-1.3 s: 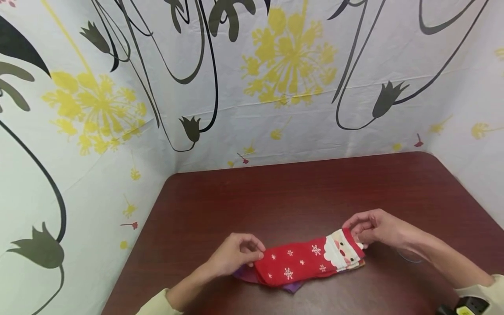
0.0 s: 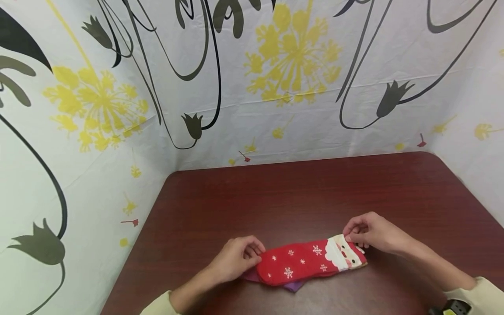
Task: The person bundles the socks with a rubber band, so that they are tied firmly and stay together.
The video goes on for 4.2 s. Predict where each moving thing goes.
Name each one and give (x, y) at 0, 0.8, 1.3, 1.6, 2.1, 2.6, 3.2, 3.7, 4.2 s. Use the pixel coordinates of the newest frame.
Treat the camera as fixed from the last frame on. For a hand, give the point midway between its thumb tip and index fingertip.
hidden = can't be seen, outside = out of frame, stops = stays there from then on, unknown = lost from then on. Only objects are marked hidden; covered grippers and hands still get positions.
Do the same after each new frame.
red Santa sock: (310, 261) (311, 261) (312, 262) (312, 262) (311, 253) (306, 229) (303, 217) stops
stack of purple and red socks: (300, 271) (300, 271) (301, 271) (301, 271) (299, 262) (295, 237) (292, 223) stops
left hand: (267, 257) (270, 255) (270, 258) (271, 258) (273, 246) (271, 222) (268, 209) (292, 202) (325, 224)
right hand: (350, 239) (349, 238) (347, 245) (349, 248) (349, 239) (343, 218) (339, 203) (370, 208) (399, 235)

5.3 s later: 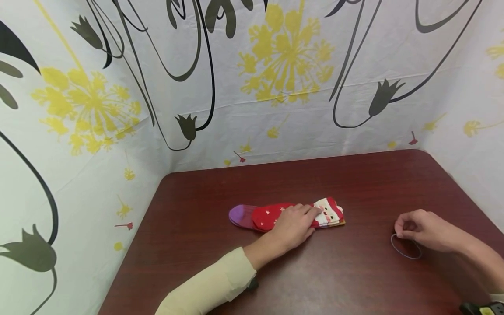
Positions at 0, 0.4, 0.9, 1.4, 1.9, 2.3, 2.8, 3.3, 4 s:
thin rubber band: (406, 246) (400, 243) (390, 227) (384, 221) (361, 226) (350, 219) (348, 213) (348, 212) (338, 211)
left hand: (322, 223) (322, 221) (322, 220) (321, 217) (318, 211) (317, 210) (323, 215) (320, 210) (314, 201)
right hand: (403, 236) (400, 231) (392, 222) (387, 219) (357, 216) (351, 209) (348, 203) (348, 203) (341, 204)

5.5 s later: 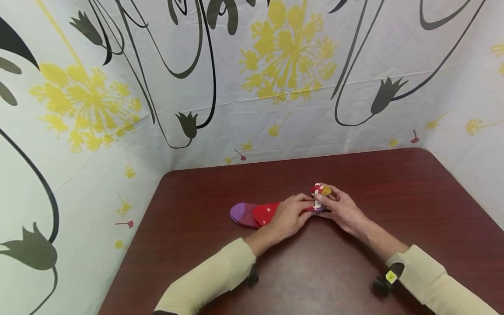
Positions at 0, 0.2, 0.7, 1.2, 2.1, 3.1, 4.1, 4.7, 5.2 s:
thin rubber band: (321, 203) (321, 201) (318, 202) (315, 204) (313, 205) (309, 205) (310, 200) (308, 199) (312, 198)
left hand: (321, 208) (321, 211) (319, 209) (317, 210) (316, 202) (314, 198) (308, 195) (306, 192) (313, 194)
right hand: (323, 189) (321, 189) (317, 197) (317, 199) (317, 205) (314, 207) (315, 209) (315, 210) (321, 200)

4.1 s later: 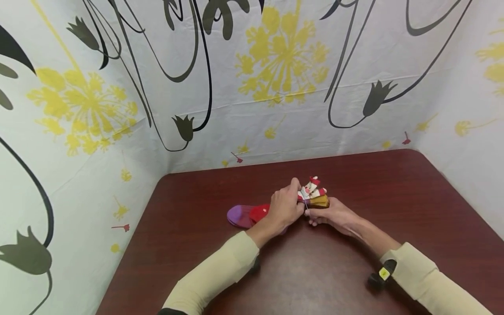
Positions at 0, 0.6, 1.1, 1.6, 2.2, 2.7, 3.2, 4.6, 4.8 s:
red Santa sock: (292, 201) (290, 200) (293, 202) (293, 201) (293, 200) (289, 197) (289, 198) (282, 196) (284, 197)
thin rubber band: (305, 200) (303, 200) (308, 198) (310, 197) (309, 198) (310, 208) (304, 205) (296, 188) (298, 189)
left hand: (303, 196) (301, 192) (308, 194) (310, 194) (307, 191) (305, 189) (305, 190) (298, 186) (301, 186)
right hand: (310, 209) (310, 210) (316, 200) (317, 200) (318, 202) (317, 226) (302, 224) (312, 187) (312, 188)

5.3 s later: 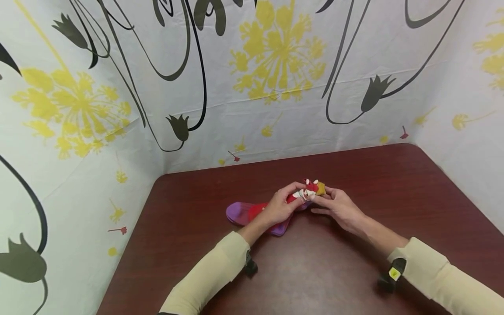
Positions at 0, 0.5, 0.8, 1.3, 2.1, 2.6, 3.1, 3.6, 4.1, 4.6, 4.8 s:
red Santa sock: (290, 200) (292, 208) (293, 210) (293, 209) (292, 209) (295, 210) (294, 209) (293, 210) (293, 218) (295, 214) (296, 213)
thin rubber band: (306, 196) (309, 205) (309, 208) (307, 208) (307, 205) (308, 205) (307, 205) (308, 206) (309, 209) stops
left hand: (312, 194) (317, 202) (319, 205) (319, 205) (312, 207) (312, 207) (310, 206) (310, 207) (315, 205) (318, 210) (318, 211)
right hand: (316, 191) (318, 193) (312, 199) (309, 203) (311, 206) (313, 208) (312, 207) (315, 200) (319, 200) (321, 212) (320, 213)

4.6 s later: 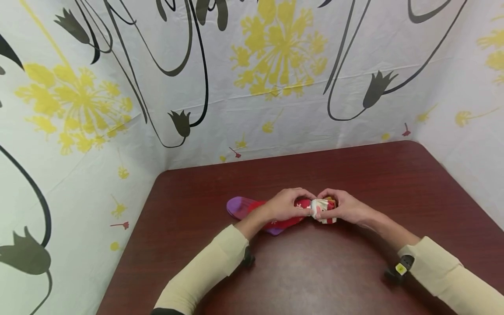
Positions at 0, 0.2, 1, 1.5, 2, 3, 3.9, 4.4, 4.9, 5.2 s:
left hand: (319, 206) (319, 207) (317, 210) (317, 212) (315, 213) (317, 210) (316, 203) (316, 197) stops
right hand: (322, 208) (321, 209) (322, 207) (323, 209) (321, 213) (325, 213) (320, 206) (316, 203) (319, 198) (319, 197)

